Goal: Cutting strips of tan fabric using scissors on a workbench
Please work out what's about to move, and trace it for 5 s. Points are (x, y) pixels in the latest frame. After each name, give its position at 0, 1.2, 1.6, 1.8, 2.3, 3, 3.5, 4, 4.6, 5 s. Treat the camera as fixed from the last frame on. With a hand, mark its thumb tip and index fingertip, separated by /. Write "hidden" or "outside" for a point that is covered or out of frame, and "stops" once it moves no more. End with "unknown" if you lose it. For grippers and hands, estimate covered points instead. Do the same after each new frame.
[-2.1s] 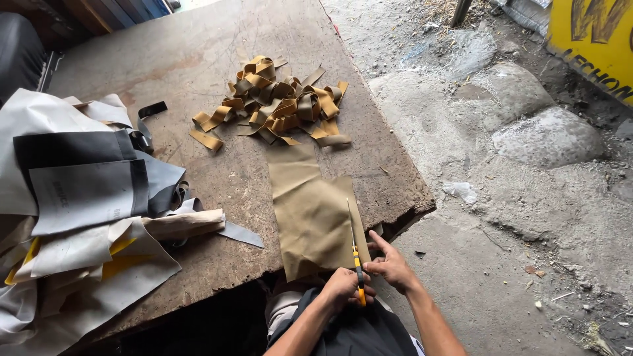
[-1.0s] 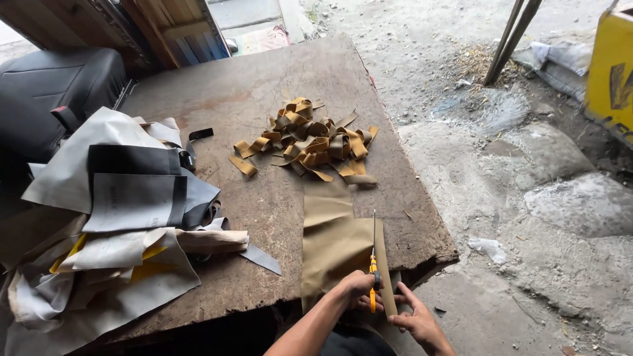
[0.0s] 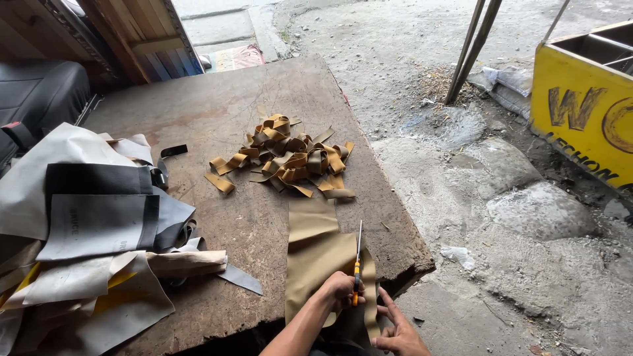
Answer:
yellow-handled scissors: (357, 264) hidden hidden hidden (218, 277) (333, 319) (356, 326) (352, 328) (351, 322) (352, 320)
tan fabric sheet: (318, 262) (319, 246) (312, 245) (309, 239) (310, 245) (308, 244) (312, 242) (319, 242) stops
tan fabric strip: (370, 295) (320, 124) hidden hidden hidden hidden hidden hidden hidden hidden
right hand: (371, 341)/(382, 288) (305, 181)/(314, 139) (290, 234)/(302, 211) (286, 216)/(299, 194) (331, 280)/(350, 262) (335, 265)/(343, 253) (347, 268)/(346, 252) (353, 273)/(354, 253) (348, 287)/(348, 266) (348, 286)/(350, 263)

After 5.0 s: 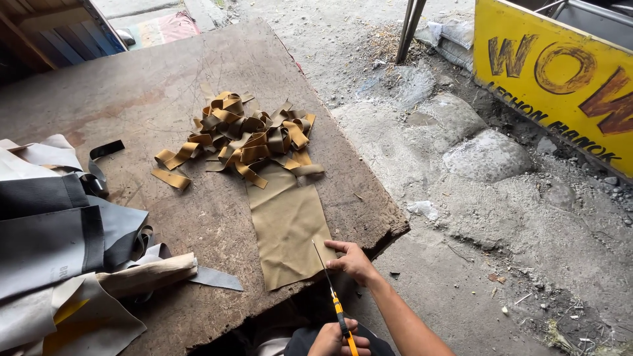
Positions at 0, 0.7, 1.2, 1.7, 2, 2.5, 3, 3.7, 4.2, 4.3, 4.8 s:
yellow-handled scissors: (334, 297) (332, 288) (332, 289) (330, 285) (328, 277) (334, 272) (332, 256) (335, 244) (340, 241) (340, 239) (334, 277)
tan fabric sheet: (289, 229) (288, 227) (288, 228) (291, 237) (292, 241) (297, 236) stops
tan fabric strip: hidden hidden hidden hidden hidden hidden (340, 249) (347, 252) (353, 259) (355, 261) (365, 257)
left hand: (356, 322)/(359, 330) (350, 316)/(354, 319) (349, 318)/(350, 321) (343, 311)/(346, 315) (340, 305)/(344, 309) (350, 295)/(348, 301) (344, 280)/(345, 284) (346, 266)/(346, 269) (346, 262)/(349, 268) (344, 259)/(347, 265) (346, 311)/(344, 316)
right hand: (326, 265)/(324, 242) (327, 270)/(326, 244) (328, 274)/(327, 243) (333, 283)/(327, 246) (337, 287)/(331, 251) (339, 293)/(331, 255) (349, 297)/(341, 260) (360, 302)/(349, 263) unknown

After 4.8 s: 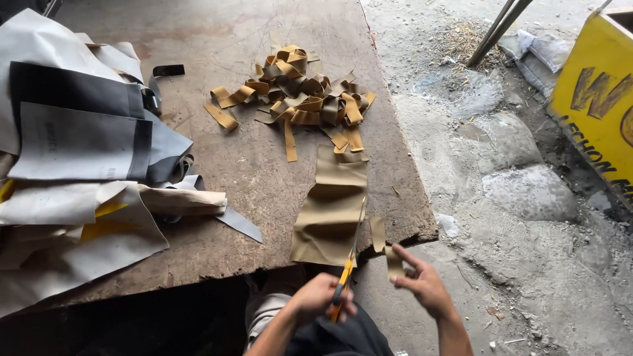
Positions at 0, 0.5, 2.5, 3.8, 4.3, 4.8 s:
yellow-handled scissors: (350, 260) (293, 290) (359, 287) (350, 277) stops
tan fabric strip: (388, 252) (353, 101) (318, 130) stops
left hand: (352, 296)/(350, 299) (303, 326)/(304, 327) (376, 318)/(374, 322) (359, 315)/(359, 318) (356, 312)/(354, 315) (357, 314)/(359, 317)
right hand: (390, 279)/(393, 245) (348, 135)/(355, 101) (365, 229)/(361, 217) (352, 255)/(359, 225) (352, 270)/(361, 230) (355, 250)/(364, 222)

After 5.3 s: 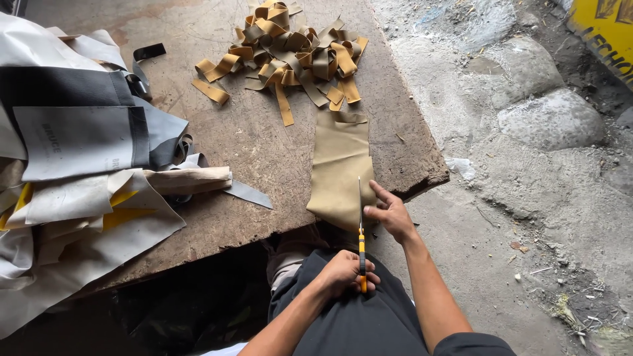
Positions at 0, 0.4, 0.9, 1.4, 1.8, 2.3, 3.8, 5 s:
yellow-handled scissors: (361, 233) (359, 225) (361, 232) (362, 227) (363, 229) (366, 210) (383, 173) (346, 173)
tan fabric sheet: (341, 178) (340, 183) (343, 184) (346, 185) (347, 186) (350, 184) (364, 160) (362, 178)
tan fabric strip: hidden hidden hidden hidden hidden hidden (393, 170) (374, 212)
left hand: (373, 265)/(372, 269) (373, 257)/(370, 261) (370, 267)/(371, 268) (369, 259)/(369, 261) (368, 264)/(368, 265) (372, 244)/(369, 245) (387, 200)/(381, 203) (371, 206)/(362, 199)
right hand: (364, 211)/(370, 182) (362, 218)/(366, 183) (364, 202)/(368, 174) (366, 219)/(371, 180) (371, 191)/(375, 169) (375, 193)/(381, 162) (384, 197)/(391, 152) (379, 243)/(369, 195)

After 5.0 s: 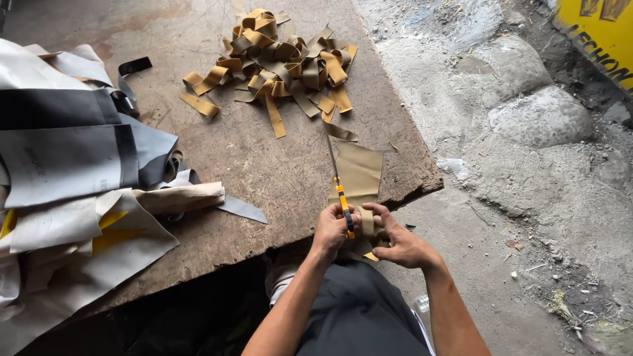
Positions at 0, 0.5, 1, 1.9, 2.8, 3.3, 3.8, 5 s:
yellow-handled scissors: (338, 185) (323, 217) (323, 213) (355, 247) (260, 215) (340, 262) (352, 258) (286, 260)
tan fabric strip: (367, 223) (358, 254) (354, 260) (367, 219) (338, 245) (387, 226) (383, 227) (321, 63)
left hand: (364, 217)/(355, 210) (345, 253)/(340, 239) (345, 250)/(339, 236) (364, 287)/(355, 285) (302, 238)/(289, 228) (343, 310)/(341, 288) (353, 297)/(339, 293) (306, 292)/(301, 287)
right hand: (373, 256)/(362, 207) (374, 262)/(351, 222) (354, 257)/(347, 254) (362, 228)/(360, 229) (372, 260)/(370, 255) (373, 235)/(386, 219) (368, 248)/(374, 207) (317, 80)/(363, 16)

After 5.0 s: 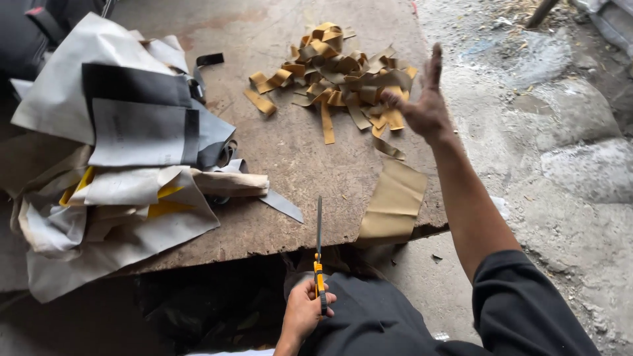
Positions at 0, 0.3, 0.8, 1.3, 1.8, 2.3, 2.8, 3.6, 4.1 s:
yellow-handled scissors: (318, 261) (323, 267) (335, 258) (361, 259) (381, 262) (384, 268) (375, 264) (377, 266) (375, 261)
tan fabric sheet: (393, 205) (393, 205) (394, 195) (378, 77) (346, 163) (350, 173) (349, 181) (354, 191) (356, 197)
left hand: (333, 297)/(328, 290) (337, 303)/(331, 297) (348, 294)/(340, 287) (368, 306)/(370, 289) (394, 300)/(397, 305) (401, 301)/(405, 306) (393, 296)/(394, 299) (391, 300)/(390, 304) (390, 295)/(389, 298)
right hand: (383, 94)/(442, 41) (399, 172)/(430, 147) (412, 162)/(414, 159) (413, 96)/(411, 95) (379, 194)/(377, 191) (377, 226)/(378, 203) (373, 243)/(376, 211) (376, 226)/(377, 201) (377, 246)/(378, 205)

